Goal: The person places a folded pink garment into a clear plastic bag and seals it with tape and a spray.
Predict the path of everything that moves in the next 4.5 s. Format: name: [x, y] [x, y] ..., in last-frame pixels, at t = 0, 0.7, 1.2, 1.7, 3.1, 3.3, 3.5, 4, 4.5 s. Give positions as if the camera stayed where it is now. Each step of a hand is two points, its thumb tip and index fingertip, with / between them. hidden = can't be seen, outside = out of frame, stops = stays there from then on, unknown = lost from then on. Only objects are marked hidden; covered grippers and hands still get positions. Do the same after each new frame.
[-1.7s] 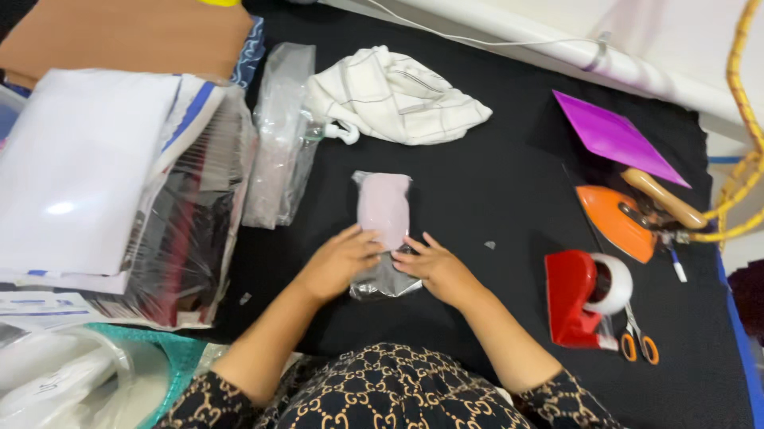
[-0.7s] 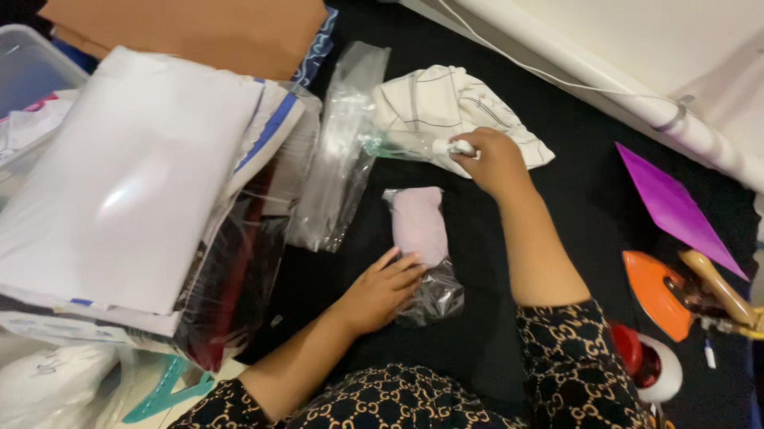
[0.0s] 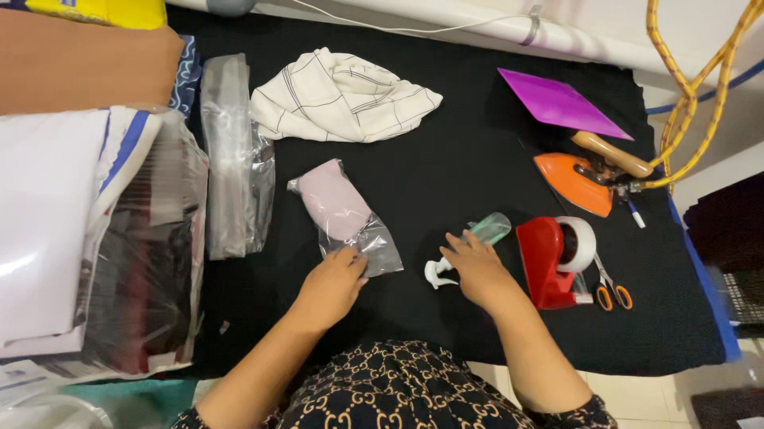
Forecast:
pink garment in clear plastic bag: [343, 214] [356, 228] [365, 225] [362, 222] [405, 226] [424, 252] [441, 245] [437, 222] [417, 242]
green spray bottle with white trigger: [476, 240] [470, 302] [464, 306] [458, 305] [459, 222] [499, 210] stops
left hand: [364, 279]/[363, 265] [394, 266]/[391, 264] [403, 247]/[405, 244] [400, 236]/[402, 236] [385, 177]/[396, 169] [419, 201]/[429, 186] [416, 227]/[369, 180] [423, 180]/[430, 180] [398, 292]/[406, 289]
right hand: [460, 280]/[444, 249] [459, 285]/[462, 254] [433, 287]/[423, 262] [431, 284]/[427, 255] [440, 247]/[472, 182] [423, 241]/[441, 187] [467, 213]/[435, 202] [479, 184]/[467, 184] [437, 302]/[428, 294]

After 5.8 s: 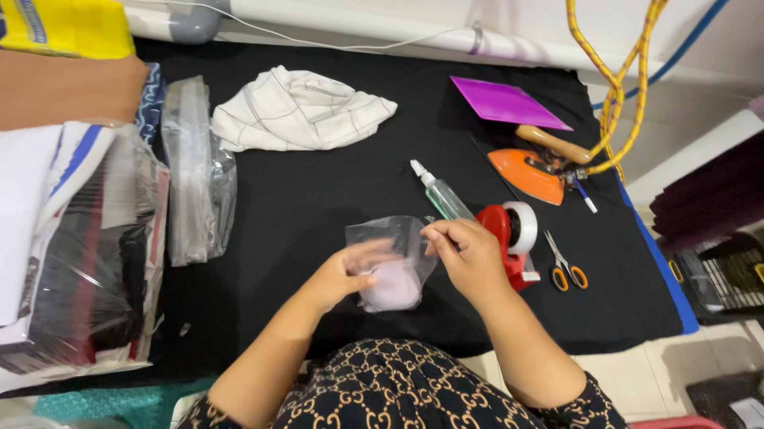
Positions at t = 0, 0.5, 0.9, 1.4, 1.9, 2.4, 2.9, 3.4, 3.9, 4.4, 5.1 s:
pink garment in clear plastic bag: [390, 272] [427, 279] [442, 278] [400, 274] [376, 283] stops
orange and black scissors: [562, 265] [557, 264] [563, 278] [501, 320] [474, 309] [473, 308] [474, 306] [468, 302] [465, 298] [459, 297] [457, 289]
left hand: [379, 282]/[386, 231] [437, 252]/[450, 260] [460, 249]/[466, 262] [409, 243]/[425, 248] [385, 251]/[404, 255] [388, 251]/[408, 259] [386, 247]/[407, 257] [385, 249]/[408, 260] [384, 247]/[405, 264] [391, 249]/[411, 264] [392, 247]/[409, 267]
right hand: [430, 227]/[426, 239] [572, 270]/[571, 266] [566, 298]/[572, 285] [507, 346]/[485, 324] [471, 329]/[461, 314] [480, 324]/[459, 317] [478, 327]/[461, 318] [475, 327]/[456, 317] [469, 323]/[452, 305] [463, 332]/[448, 234] [463, 316]/[452, 226]

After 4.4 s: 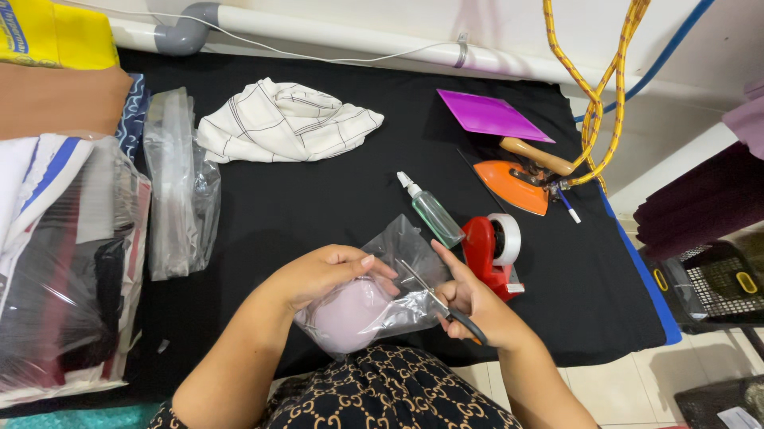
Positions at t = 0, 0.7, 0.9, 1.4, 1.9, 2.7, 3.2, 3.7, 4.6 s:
pink garment in clear plastic bag: [362, 302] [361, 298] [360, 293] [371, 287] [372, 290] [378, 292] [378, 291] [378, 294] [371, 306]
orange and black scissors: [444, 307] [441, 300] [436, 296] [427, 296] [430, 293] [430, 285] [427, 281] [425, 280] [473, 255]
left hand: [375, 260]/[395, 275] [376, 258]/[394, 279] [372, 258]/[389, 273] [385, 257]/[396, 265] [391, 255]/[400, 268] [400, 256]/[407, 270] [402, 256]/[410, 270] [405, 263]/[411, 279] [394, 275]/[401, 288]
right hand: [447, 343]/[433, 245] [446, 328]/[436, 237] [439, 323]/[439, 239] [421, 326]/[430, 241] [421, 319]/[432, 237] [425, 310]/[433, 232] [421, 304]/[431, 230] [421, 308]/[432, 230] [458, 278]/[489, 216]

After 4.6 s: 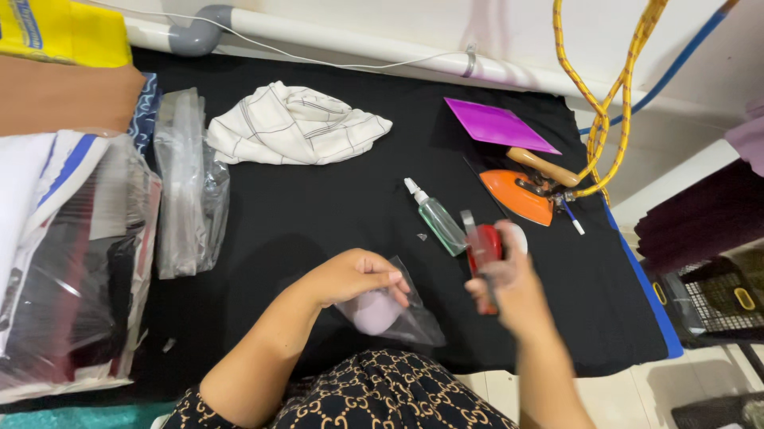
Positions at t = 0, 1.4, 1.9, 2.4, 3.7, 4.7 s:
pink garment in clear plastic bag: [380, 310] [375, 302] [387, 318] [388, 318] [393, 321] [384, 325]
orange and black scissors: [481, 262] [543, 285] stops
clear plastic offcut strip: [497, 269] [548, 301] stops
left hand: [403, 280]/[409, 293] [338, 259]/[346, 246] [394, 301]/[381, 294] [385, 291]/[374, 293] [378, 298]/[386, 301] [380, 302]/[369, 306]
right hand: [466, 284]/[497, 223] [425, 265]/[416, 276] [413, 293]/[427, 260] [410, 287]/[409, 301] [414, 282]/[433, 301] [400, 305]/[403, 307]

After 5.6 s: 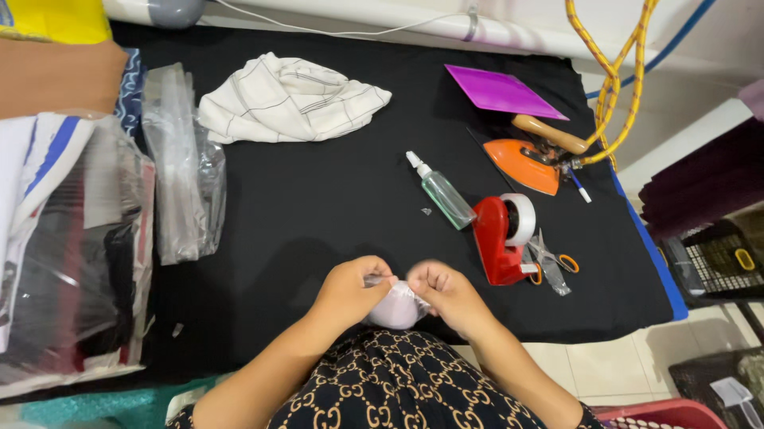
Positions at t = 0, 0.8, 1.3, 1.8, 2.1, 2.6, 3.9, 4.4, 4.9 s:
pink garment in clear plastic bag: [395, 305] [416, 295] [418, 300] [420, 308] [423, 309] [421, 307] [411, 300] [412, 298] [412, 293]
left hand: [392, 285]/[396, 280] [414, 269]/[420, 264] [415, 276]/[420, 274] [419, 279]/[421, 277] [418, 291]/[421, 284] [416, 304]/[427, 288] [409, 294]/[414, 292] [411, 291]/[417, 291] [415, 288]/[418, 276]
right hand: [411, 280]/[410, 288] [526, 258]/[524, 260] [494, 287]/[493, 288] [420, 286]/[419, 262] [428, 290]/[423, 271] [424, 288]/[423, 275] [426, 291]/[423, 285] [419, 281]/[423, 271] [414, 288]/[416, 283]

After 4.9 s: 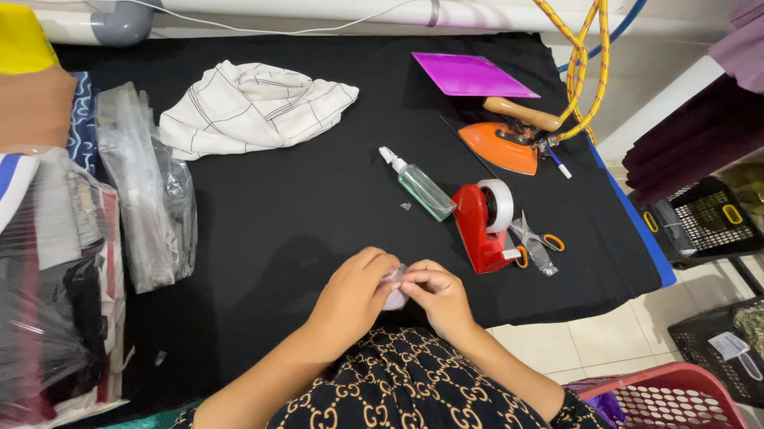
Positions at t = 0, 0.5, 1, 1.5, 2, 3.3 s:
pink garment in clear plastic bag: [395, 292] [391, 294] [389, 296] [385, 299] [381, 302] [380, 306]
left hand: [396, 287]/[399, 275] [390, 297]/[394, 268] [383, 291]/[394, 267] [382, 293]/[386, 276] [382, 290]/[385, 275] [359, 313]/[378, 288]
right hand: [398, 286]/[399, 281] [405, 273]/[401, 282] [411, 273]/[397, 264] [397, 293]/[398, 274] [395, 281]/[395, 272] [514, 240]/[506, 246]

